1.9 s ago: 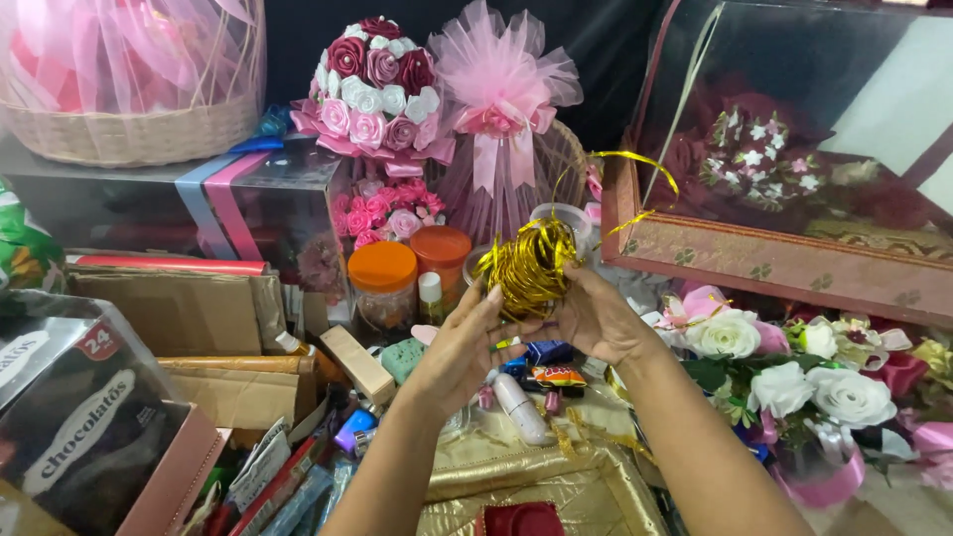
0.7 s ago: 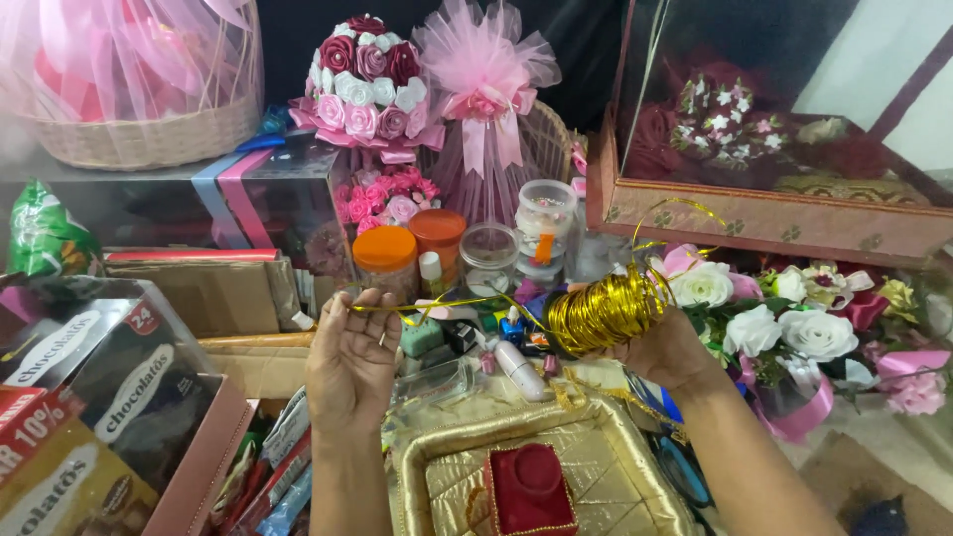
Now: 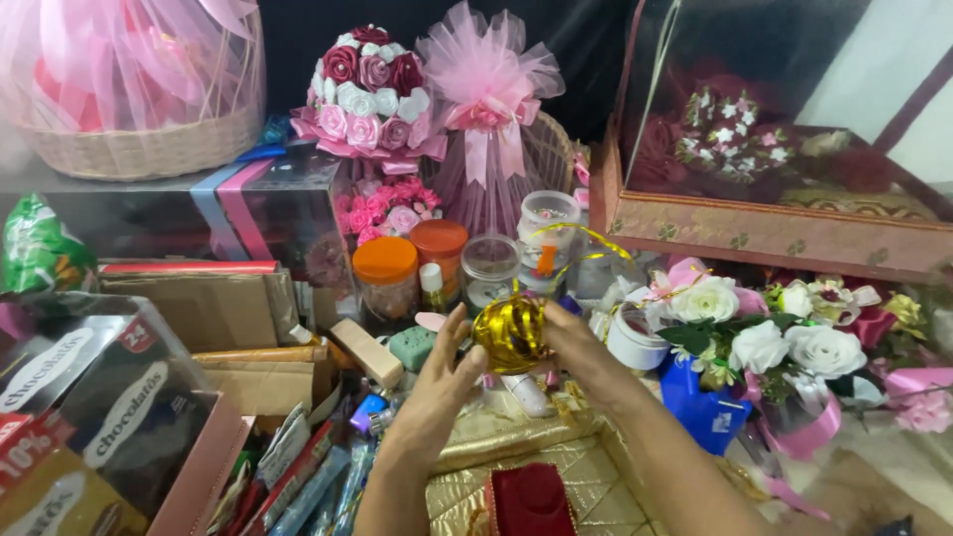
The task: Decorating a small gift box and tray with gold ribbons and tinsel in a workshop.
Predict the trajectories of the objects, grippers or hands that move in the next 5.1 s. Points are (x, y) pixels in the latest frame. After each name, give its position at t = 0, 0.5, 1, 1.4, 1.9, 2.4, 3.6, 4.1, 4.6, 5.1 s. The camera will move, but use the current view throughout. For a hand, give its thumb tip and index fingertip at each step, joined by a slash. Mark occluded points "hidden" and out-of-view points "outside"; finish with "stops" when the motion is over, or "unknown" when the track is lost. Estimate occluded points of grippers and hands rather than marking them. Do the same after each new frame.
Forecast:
coil of shiny gold twist tie: (511, 333) (487, 341) (492, 343) (485, 343) (473, 343) (447, 346) (470, 344) (456, 340) (395, 332) (429, 330)
left hand: (476, 347)/(461, 305) (455, 332)/(491, 318) (475, 332)/(487, 320) (461, 333)/(471, 328) (449, 328)/(468, 323) (428, 332)/(461, 327) (455, 338)/(458, 334) (435, 336)/(440, 333) (369, 332)/(385, 319) (403, 325)/(415, 319)
right hand: (522, 319)/(503, 305) (502, 331)/(493, 316) (557, 299)/(527, 303) (605, 277)/(595, 283) (684, 261)/(672, 262) (679, 258)/(667, 257) (611, 294)/(612, 321) (706, 287)/(624, 270) (651, 304)/(632, 286) (575, 309)/(574, 285)

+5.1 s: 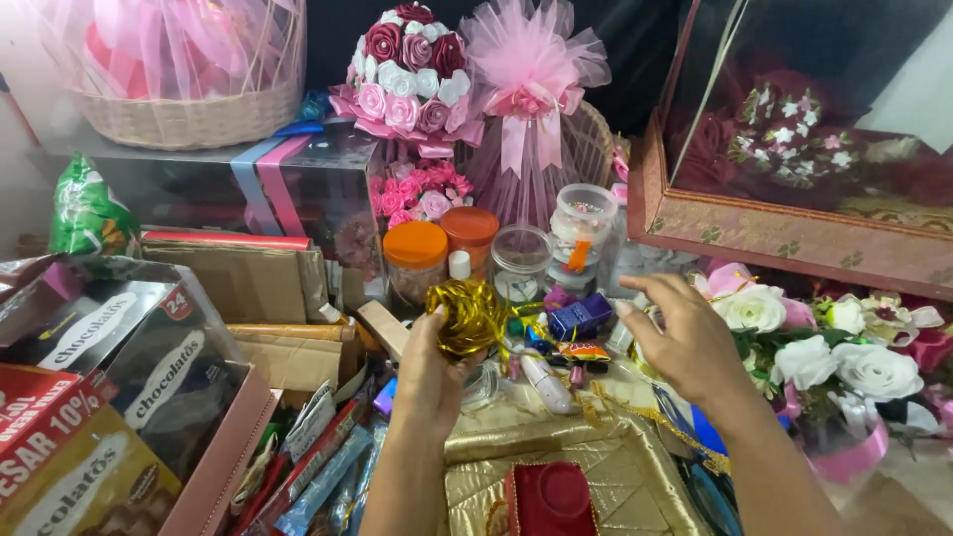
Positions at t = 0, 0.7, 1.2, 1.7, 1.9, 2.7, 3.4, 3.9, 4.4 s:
coil of shiny gold twist tie: (466, 316) (532, 302) (537, 290) (542, 213) (540, 221) (523, 241) (531, 254) stops
left hand: (439, 309)/(449, 304) (472, 310)/(481, 289) (522, 327)/(488, 287) (510, 224)/(503, 205) (509, 235)/(504, 215) (514, 258)/(505, 222) (517, 276)/(519, 246) outside outside
right hand: (619, 306)/(618, 281) (545, 307)/(540, 254) (563, 294)/(571, 251) (550, 208)/(572, 188) (539, 217)/(562, 196) (546, 239)/(544, 227) (623, 259)/(616, 245) unknown

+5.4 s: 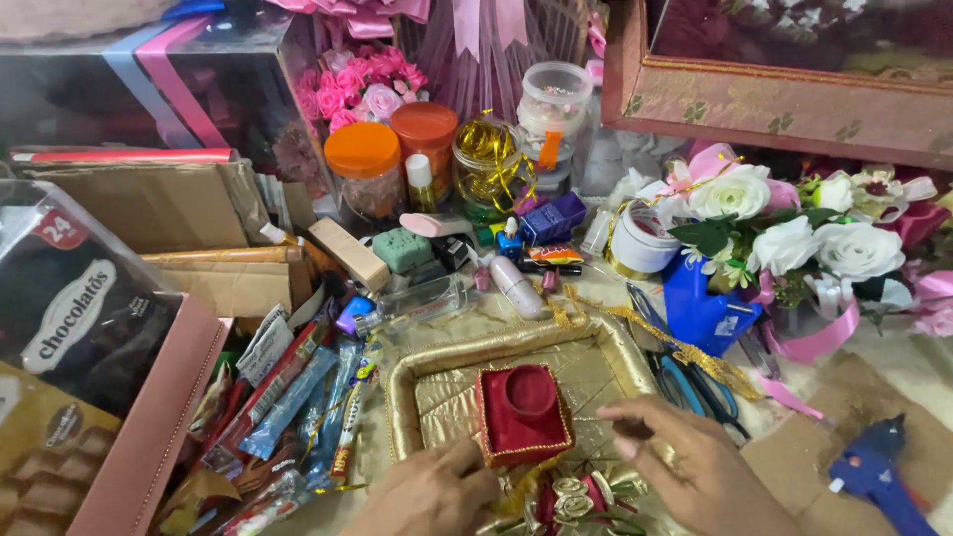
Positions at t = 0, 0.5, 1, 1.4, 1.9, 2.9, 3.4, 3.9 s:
short gold glitter ribbon: (520, 490) (591, 400) (513, 280) (471, 293) (494, 226) (485, 272) stops
long gold glitter ribbon: (673, 344) (673, 344) (673, 344) (695, 355) (635, 303) (605, 380) (620, 369) (616, 348)
left hand: (502, 497)/(487, 497) (568, 420)/(558, 411) (456, 276)/(442, 280) (448, 283)/(433, 284) (494, 229)/(475, 199) (527, 409)/(513, 421) (518, 398)/(491, 400) (498, 374)/(480, 365)
right hand: (617, 449)/(594, 424) (624, 424)/(631, 427) (567, 308)/(559, 276) (588, 348)/(580, 325) (650, 310)/(650, 305) (696, 363)/(676, 367) (700, 358)/(685, 371) (710, 343)/(694, 358)

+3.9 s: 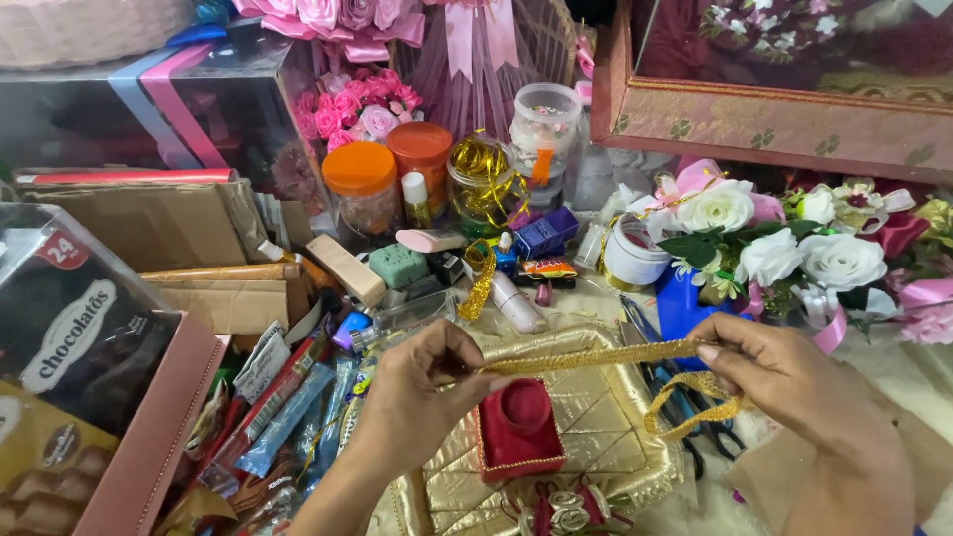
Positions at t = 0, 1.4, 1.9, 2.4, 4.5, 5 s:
long gold glitter ribbon: (610, 357) hidden (618, 439) (598, 431) (656, 478) (688, 469)
right hand: (702, 351)/(687, 367) (730, 416)/(697, 375) (716, 375)/(699, 355) (678, 406)/(693, 364) unknown

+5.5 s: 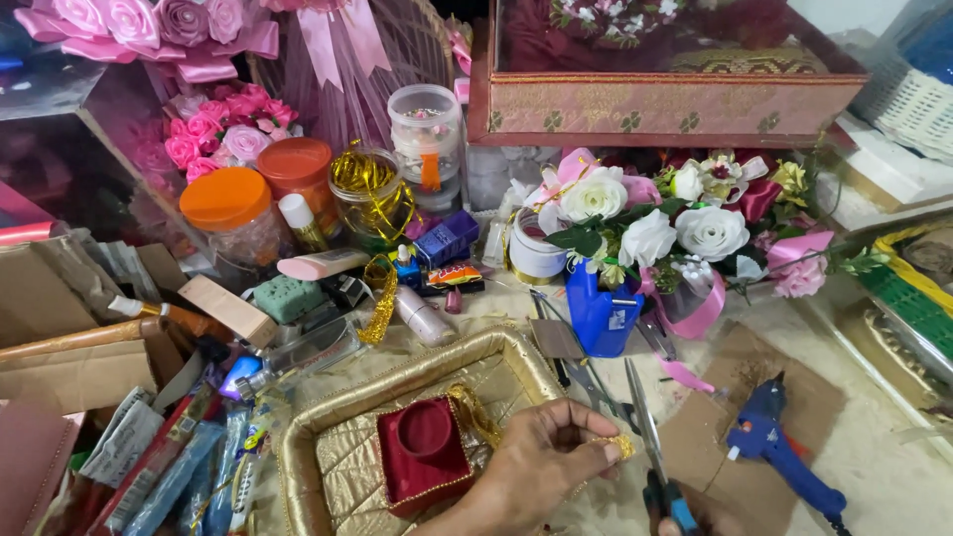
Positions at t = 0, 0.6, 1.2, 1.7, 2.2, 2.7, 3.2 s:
long gold glitter ribbon: (608, 450) (494, 461) (481, 492) (630, 480) (508, 467) (443, 524) (454, 504)
scissors with teal and black handles: (658, 469) (589, 373) (544, 383) stops
left hand: (621, 447)/(613, 438) (469, 454)/(473, 411) (403, 477)/(387, 452) (430, 519)/(409, 403) (418, 478)/(382, 379) outside (412, 513)/(415, 518)
right hand: (651, 510)/(653, 524) (611, 381)/(626, 376) (535, 530)/(502, 492) (682, 365)/(659, 342) (515, 441)/(539, 457) (499, 515)/(458, 507) (486, 497)/(468, 496)

